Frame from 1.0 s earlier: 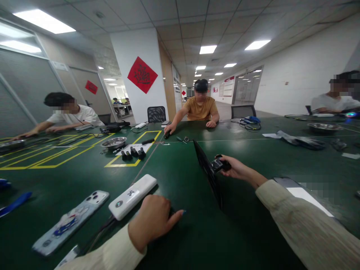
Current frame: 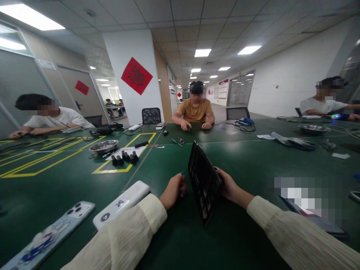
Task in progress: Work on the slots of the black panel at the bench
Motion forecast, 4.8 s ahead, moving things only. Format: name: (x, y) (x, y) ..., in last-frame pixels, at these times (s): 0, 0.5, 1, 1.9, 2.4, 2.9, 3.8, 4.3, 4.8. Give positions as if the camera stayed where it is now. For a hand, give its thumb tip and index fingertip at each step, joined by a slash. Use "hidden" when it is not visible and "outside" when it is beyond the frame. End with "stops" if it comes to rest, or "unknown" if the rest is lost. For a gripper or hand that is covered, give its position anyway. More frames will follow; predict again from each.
left hand: (183, 171)/(183, 181) (186, 173)/(185, 182) (189, 177)/(188, 183) (192, 179)/(190, 183) (190, 180)/(191, 184) (192, 179)/(191, 189) (191, 179)/(190, 187) (190, 180)/(190, 182) (190, 179)/(189, 185)

